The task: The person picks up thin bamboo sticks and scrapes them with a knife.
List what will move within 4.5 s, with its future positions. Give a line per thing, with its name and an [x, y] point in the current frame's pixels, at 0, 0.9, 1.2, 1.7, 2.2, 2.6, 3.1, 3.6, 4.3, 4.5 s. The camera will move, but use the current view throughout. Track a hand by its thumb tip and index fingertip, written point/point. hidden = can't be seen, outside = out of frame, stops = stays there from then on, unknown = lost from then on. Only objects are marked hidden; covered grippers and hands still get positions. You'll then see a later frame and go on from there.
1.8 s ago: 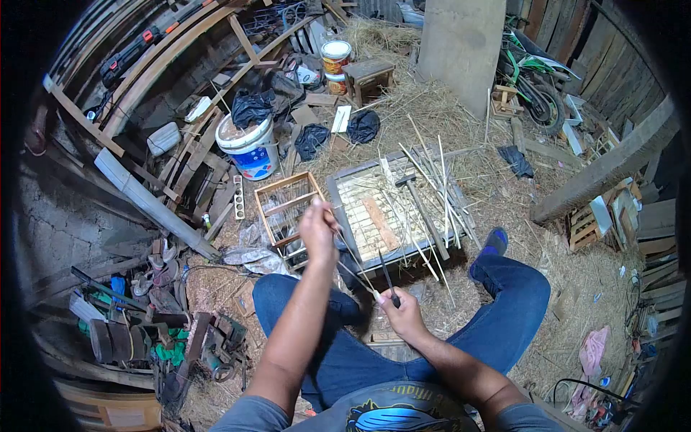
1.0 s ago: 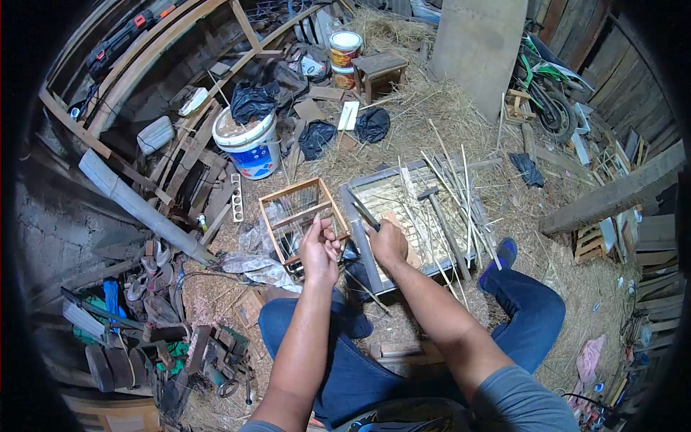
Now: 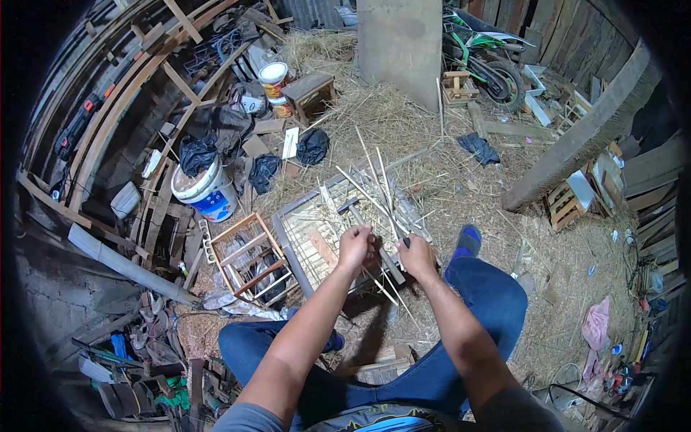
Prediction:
black-handled knife: [397, 228] [374, 236] [381, 229] [367, 254] [376, 246] [385, 243] [395, 233] [414, 221] [432, 208] [428, 206]
thin bamboo stick: [376, 178] [356, 237] [370, 226] [326, 233] [313, 233] [333, 208] [340, 198] [368, 222] [370, 210] [360, 204]
thin bamboo stick: [389, 199] [389, 199] [389, 199] [389, 199] [389, 199] [389, 199] [389, 199] [391, 222] [428, 213] [430, 209]
left hand: [369, 226]/[375, 232] [358, 252]/[355, 256] [372, 237]/[366, 243] [330, 237]/[339, 249] [327, 245]/[336, 244] [353, 222]/[356, 225] [361, 218]/[363, 224] [383, 237]/[383, 245] [385, 222]/[381, 231] [363, 216]/[372, 226]
right hand: [399, 245]/[405, 245] [379, 254]/[390, 250] [389, 244]/[401, 237] [388, 265]/[388, 258] [392, 262]/[396, 259] [382, 264]/[384, 260] [388, 259]/[390, 256] [396, 251]/[400, 231] [418, 233]/[422, 240] [418, 231]/[421, 238]

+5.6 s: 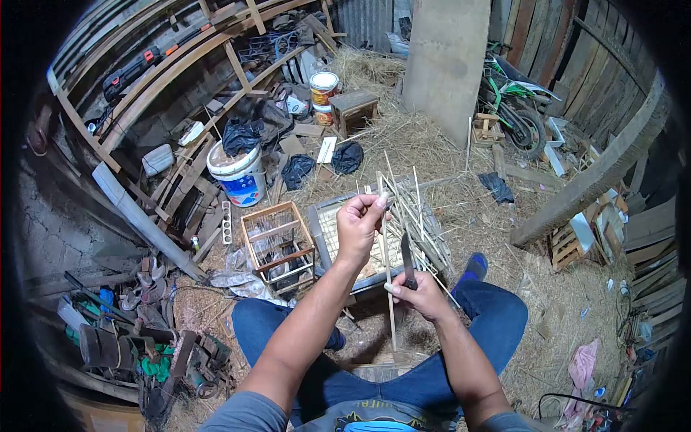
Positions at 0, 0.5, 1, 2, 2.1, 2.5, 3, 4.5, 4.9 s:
black-handled knife: [407, 262] [407, 269] [421, 265] [418, 256] [416, 265] [420, 279] [418, 286] [433, 288] [450, 284]
thin bamboo stick: [388, 265] [390, 273] [402, 272] [405, 256] [410, 256] [423, 261] [431, 265] [431, 278] [428, 290]
left hand: [383, 199]/[382, 202] [396, 224]/[391, 210] [406, 262]/[404, 238] [394, 274]/[406, 277] [397, 277]/[409, 285] [411, 280]/[417, 286] [418, 290]/[424, 290] [421, 294]/[424, 306] [421, 301]/[430, 312]
right hand: [390, 288]/[392, 291] [387, 298]/[391, 301] [398, 292]/[401, 293] [425, 278]/[431, 270] [430, 285]/[436, 275] [435, 292]/[443, 285] [435, 297]/[446, 290] [452, 293]/[470, 284] [466, 296]/[471, 296]

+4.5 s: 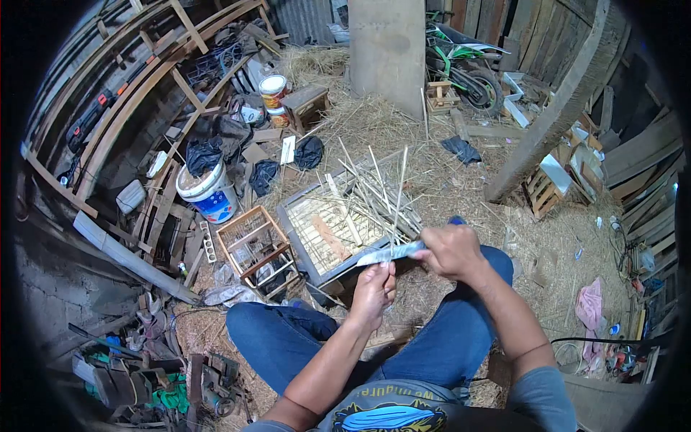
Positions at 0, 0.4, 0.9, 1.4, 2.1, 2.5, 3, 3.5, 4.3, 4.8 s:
black-handled knife: [396, 253] [411, 245] [384, 272] [414, 230] [416, 222] [388, 262] [415, 241] [418, 225] [401, 245] [409, 233]
thin bamboo stick: [392, 243] [392, 255] [395, 261] [388, 267] [392, 278] [391, 268] [400, 279] [393, 286] [383, 277] [386, 285]
left hand: [386, 261]/[392, 272] [387, 268]/[399, 277] [390, 276]/[400, 285] [384, 278]/[392, 288] [383, 289]/[397, 293] [387, 269]/[394, 279] [396, 277]/[401, 293] [388, 288]/[392, 306] [382, 279]/[384, 295] [385, 288]/[386, 303]
right hand: [416, 253]/[433, 241] [429, 253]/[437, 253] [409, 277]/[423, 269] [434, 237]/[447, 234] [412, 232]/[414, 228] [411, 264]/[418, 265] [436, 246]/[447, 245] [438, 229]/[449, 232] [422, 247]/[431, 244] [425, 240]/[437, 241]

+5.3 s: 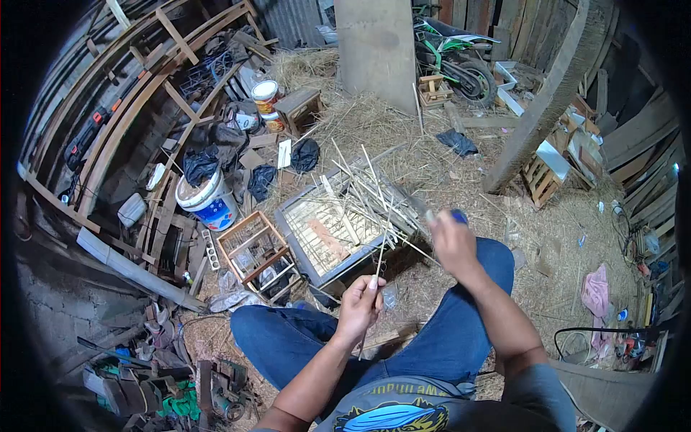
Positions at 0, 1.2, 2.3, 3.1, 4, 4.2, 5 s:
black-handled knife: [422, 210] [386, 260] [382, 271] [377, 276] [382, 266] [414, 214] [371, 285]
thin bamboo stick: [377, 275] [375, 276] [382, 286] [382, 287] [374, 291] [373, 297] [380, 301]
left hand: [374, 281]/[384, 286] [377, 274]/[384, 264] [384, 287]/[387, 273] [383, 293]/[389, 280] [376, 284]/[385, 268] [374, 294]/[381, 275] [382, 295]/[393, 288]
right hand: [428, 222]/[438, 230] [405, 261]/[420, 257] [402, 272]/[414, 270] [398, 277]/[412, 273] [402, 265]/[414, 263] [433, 222]/[443, 227] [396, 285]/[409, 282]

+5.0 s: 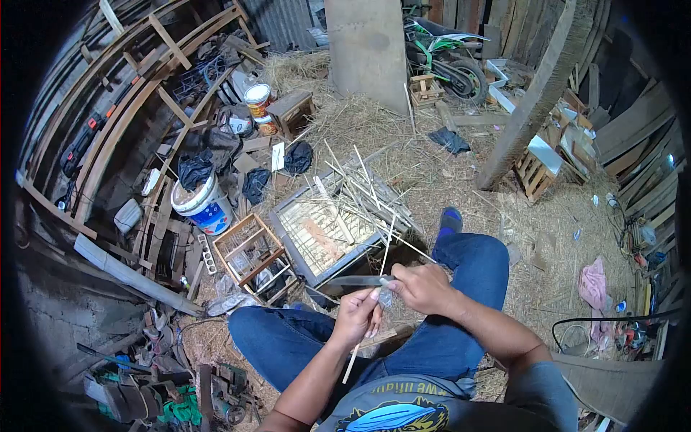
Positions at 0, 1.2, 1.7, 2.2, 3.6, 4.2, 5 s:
black-handled knife: [365, 281] [412, 211] [419, 198] [446, 177] [438, 269] [406, 288] [373, 266]
thin bamboo stick: [375, 297] [379, 294] [379, 293] [389, 270] [370, 252] [339, 241] [378, 253]
left hand: [376, 291]/[388, 284] [376, 296]/[389, 285] [374, 291]/[394, 286] [377, 287]/[385, 292] [371, 254]/[384, 250] [328, 232]/[340, 230] [375, 268]/[376, 278]
right hand: [389, 281]/[403, 278] [398, 241]/[399, 247] [400, 226]/[394, 234] [422, 197]/[419, 208] [397, 253]/[399, 252] [421, 282]/[418, 270] [392, 268]/[405, 262]

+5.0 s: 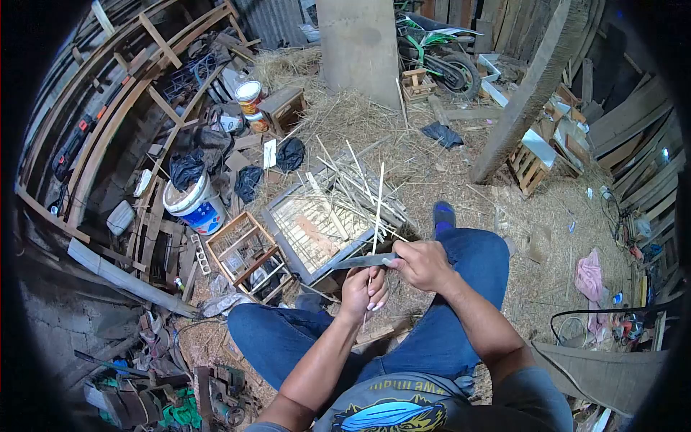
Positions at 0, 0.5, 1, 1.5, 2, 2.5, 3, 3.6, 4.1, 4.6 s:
black-handled knife: [369, 261] [391, 230] [373, 239] [387, 236] [376, 241] [394, 229] [382, 232] [369, 273] [386, 235] [373, 253]
thin bamboo stick: [375, 248] [374, 277] [366, 281] [381, 283] [383, 291] [372, 292] [370, 256] [382, 264] [377, 272] [375, 285]
left hand: [372, 263]/[373, 274] [370, 270]/[382, 279] [360, 258]/[371, 269] [369, 255]/[383, 270] [381, 264]/[386, 284] [373, 265]/[378, 284] [368, 267]/[379, 266] [378, 278]/[385, 263] [375, 280]/[386, 270] [377, 260]/[384, 272]
right hand: [389, 263]/[402, 257] [406, 236]/[418, 236] [395, 242]/[409, 236] [407, 240]/[421, 234] [400, 245]/[411, 238] [389, 239]/[392, 240] [389, 234]/[394, 238] [391, 276]/[398, 267] [408, 242]/[419, 241] [395, 255]/[405, 249]

